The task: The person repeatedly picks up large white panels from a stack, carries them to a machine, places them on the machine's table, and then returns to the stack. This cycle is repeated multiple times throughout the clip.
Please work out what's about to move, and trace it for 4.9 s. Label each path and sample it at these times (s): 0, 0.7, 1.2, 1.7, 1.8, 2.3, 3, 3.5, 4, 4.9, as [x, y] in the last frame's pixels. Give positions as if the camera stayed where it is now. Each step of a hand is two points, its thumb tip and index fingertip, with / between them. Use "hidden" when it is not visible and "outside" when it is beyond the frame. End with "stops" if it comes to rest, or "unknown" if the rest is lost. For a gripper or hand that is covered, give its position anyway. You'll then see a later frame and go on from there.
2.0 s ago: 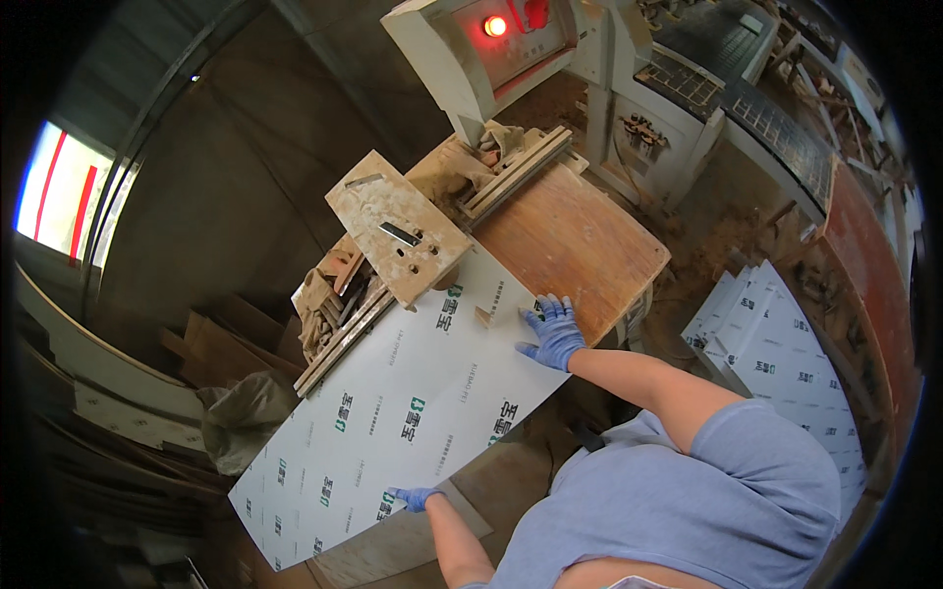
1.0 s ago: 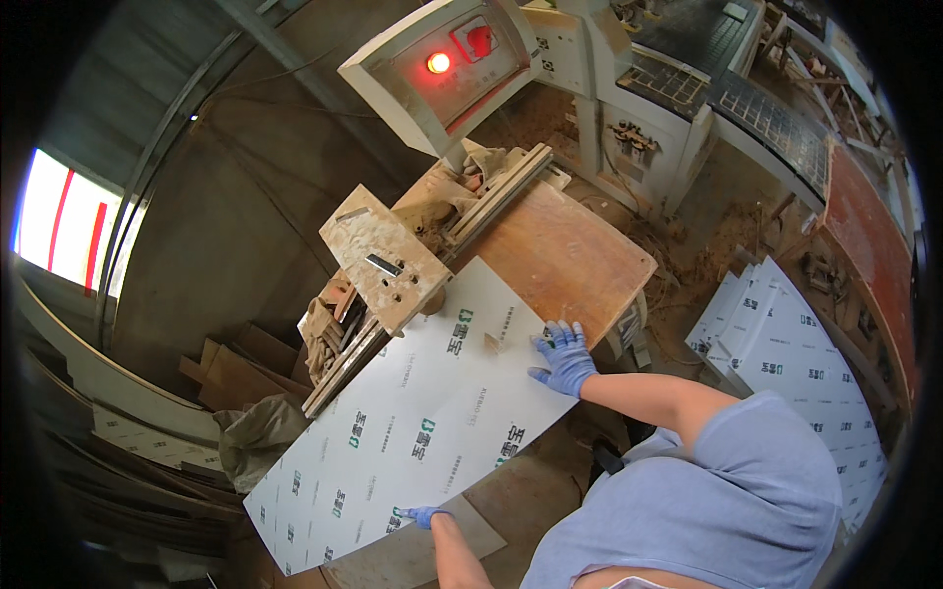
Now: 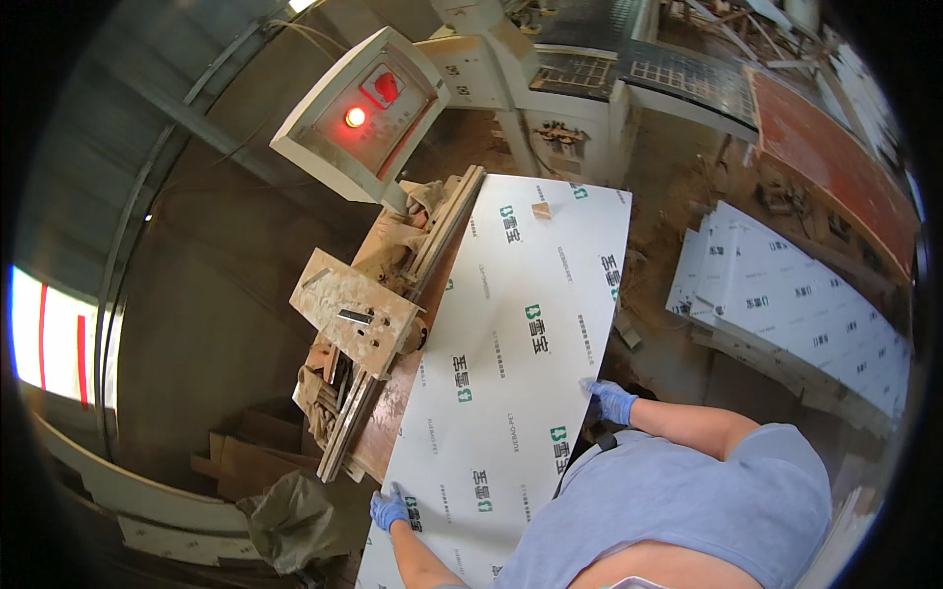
large white printed panel: [494, 405] [496, 390] [495, 360] [504, 303] [512, 292] [604, 301] [649, 312] stops
left hand: [396, 483]/[377, 491] [393, 437]/[381, 434] [352, 325]/[352, 319] [420, 205]/[414, 206] [436, 196]/[429, 195] [537, 202]/[533, 199] [541, 364]/[550, 363] [588, 397]/[596, 389] [685, 470]/[688, 459] [640, 478]/[637, 477]
right hand: [583, 381]/[577, 384] [557, 416]/[552, 419] [544, 422]/[532, 422] [507, 393]/[507, 387] [504, 380]/[506, 373] [534, 342]/[537, 340] [512, 445]/[513, 442] [528, 534]/[534, 533] outside/[655, 585] [819, 564]/[817, 558]

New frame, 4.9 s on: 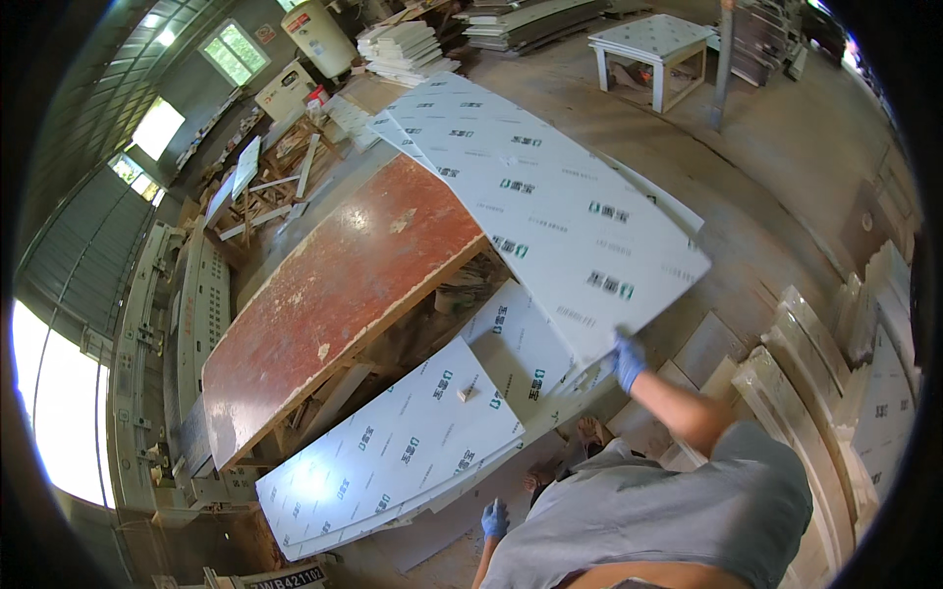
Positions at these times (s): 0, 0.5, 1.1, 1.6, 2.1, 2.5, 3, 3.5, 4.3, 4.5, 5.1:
large white printed panel: [530, 199] [495, 265] [401, 434] [358, 486] [280, 534] [254, 573] [230, 582] [209, 574] outside stops
left hand: [499, 496]/[502, 497] [522, 435]/[529, 429] [397, 558]/[409, 551] outside outside outside outside outside outside unknown
right hand: [614, 329]/[610, 333] [602, 372]/[603, 366] [456, 502]/[448, 507] [421, 465]/[407, 475] [321, 515]/[321, 526] [276, 559]/[274, 568] [245, 574]/[247, 584] [220, 564]/[225, 573] [209, 569]/[219, 577] stops

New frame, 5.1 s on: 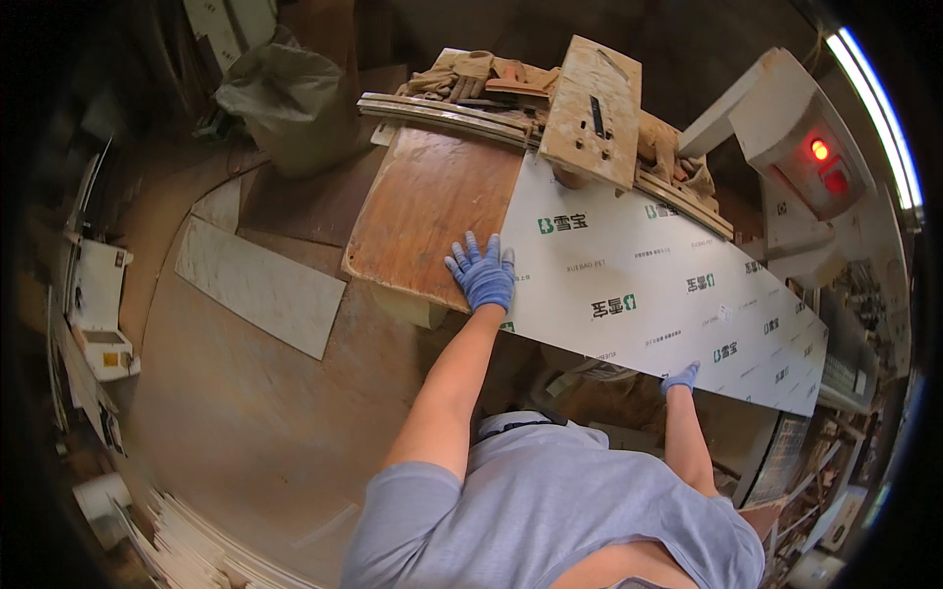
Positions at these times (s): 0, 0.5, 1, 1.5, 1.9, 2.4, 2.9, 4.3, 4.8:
left hand: [504, 251]/[486, 235] [495, 251]/[477, 236] [491, 244]/[473, 230] [491, 244]/[474, 231] [490, 243]/[473, 229] [492, 244]/[475, 232] [491, 244]/[475, 231] [495, 246]/[479, 232] [489, 283]/[467, 265]
right hand: [694, 354]/[678, 340] [686, 355]/[678, 367] [683, 351]/[678, 365] [683, 351]/[677, 364] [683, 350]/[676, 363] [684, 351]/[677, 366] [684, 351]/[677, 364] [684, 353]/[680, 366] [703, 355]/[696, 348]

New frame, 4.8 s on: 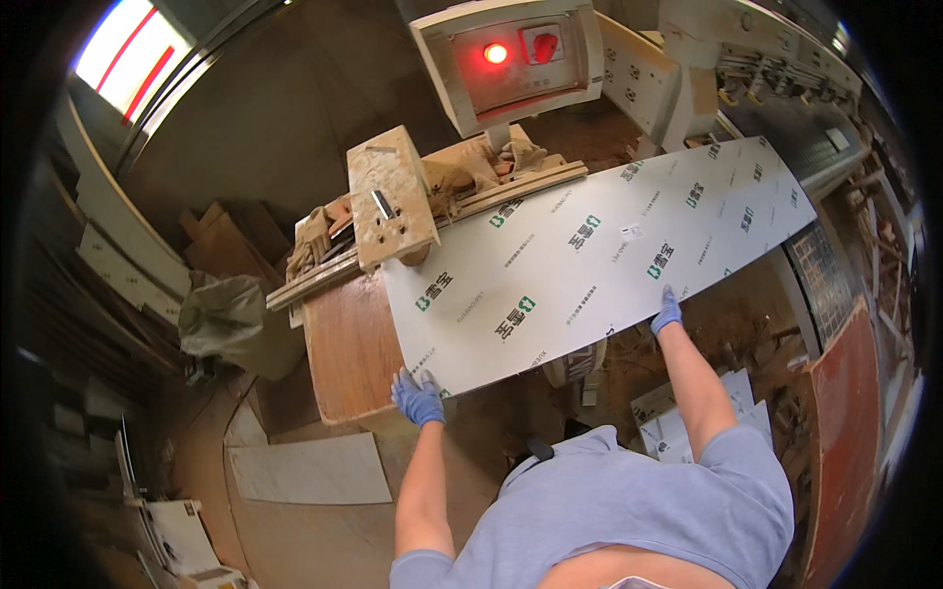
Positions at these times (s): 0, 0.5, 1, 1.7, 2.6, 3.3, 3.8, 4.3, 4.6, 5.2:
large white printed panel: [597, 250] [570, 303] [525, 329] [348, 366] [336, 345] [334, 347] [298, 374] [305, 365] [313, 360] [312, 357]
left hand: [424, 373]/[400, 371] [491, 398]/[505, 392] [421, 431]/[432, 418] [397, 421]/[407, 410] [310, 421]/[320, 404] [310, 417]/[318, 410] [316, 418]/[324, 431] stops
right hand: [660, 285]/[652, 285] [681, 327]/[661, 324] [690, 337]/[672, 335] [583, 327]/[608, 300] [471, 344]/[504, 314] stops

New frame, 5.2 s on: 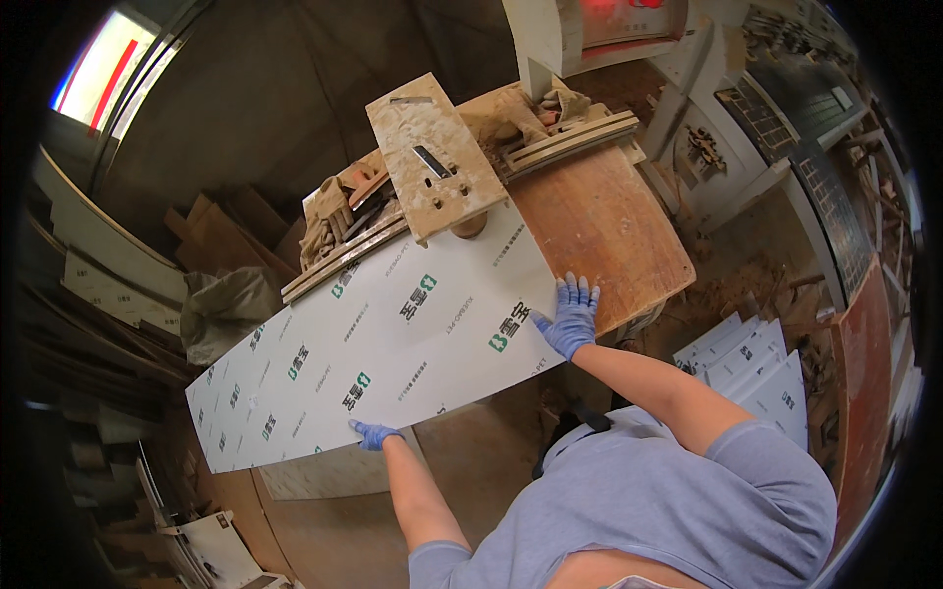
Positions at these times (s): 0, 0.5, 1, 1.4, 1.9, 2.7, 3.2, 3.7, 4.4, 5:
large white printed panel: [348, 350] [350, 349] [346, 351] [348, 354] [345, 362] [369, 366] [400, 336] [416, 324] [521, 489] [628, 553]
left hand: [351, 417]/[361, 432] [352, 415]/[361, 429] [353, 417]/[361, 428] [352, 418]/[363, 431] [361, 415]/[363, 425] [358, 440]/[378, 434] [258, 356]/[248, 346] [295, 343]/[295, 325] [328, 472]/[324, 434] [622, 546]/[612, 508]
right hand: [535, 313]/[564, 279] [535, 313]/[565, 278] [535, 312]/[565, 278] [536, 314]/[565, 280] [548, 313]/[575, 278] [598, 304]/[625, 281] [385, 409]/[390, 405] [365, 428]/[373, 422] outside/[462, 585] outside

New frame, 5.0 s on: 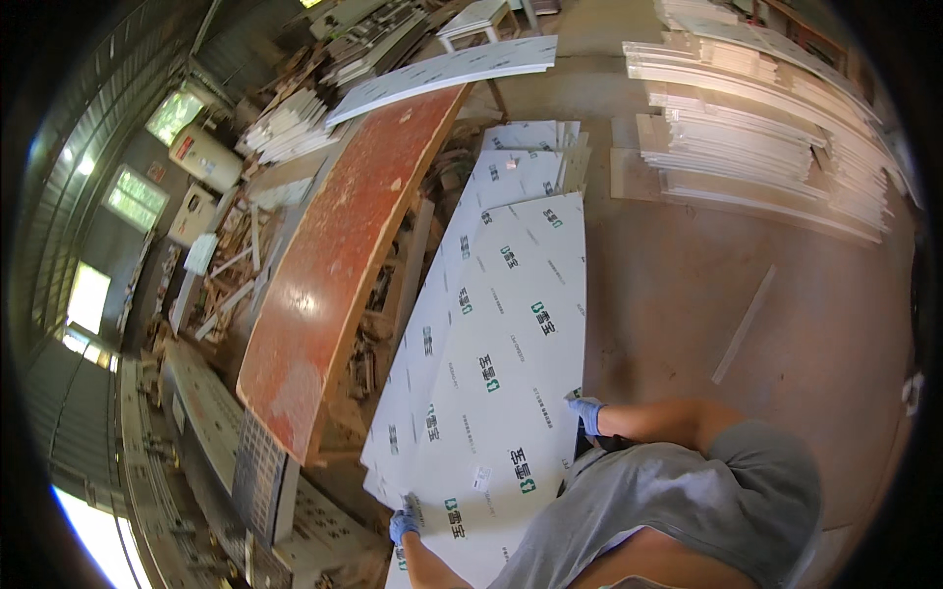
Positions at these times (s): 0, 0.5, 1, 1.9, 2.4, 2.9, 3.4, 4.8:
large white printed panel: [494, 386] [489, 294] stops
large white printed panel: [439, 69] [439, 69] [439, 69] [439, 69] [468, 75] [451, 108] [447, 119] [465, 155]
left hand: [409, 495]/[410, 513] [436, 350]/[441, 354] [560, 322]/[553, 330] [565, 83]/[563, 93] [551, 71]/[555, 78] [519, 128]/[522, 129] [539, 121]/[541, 127] [570, 138]/[582, 152]
right hand: [566, 395]/[558, 403] [547, 294]/[549, 300] [683, 301]/[683, 311] [676, 173]/[679, 180] [664, 151]/[667, 158] [561, 87]/[559, 94] [548, 109]/[550, 118] [477, 106]/[480, 117]

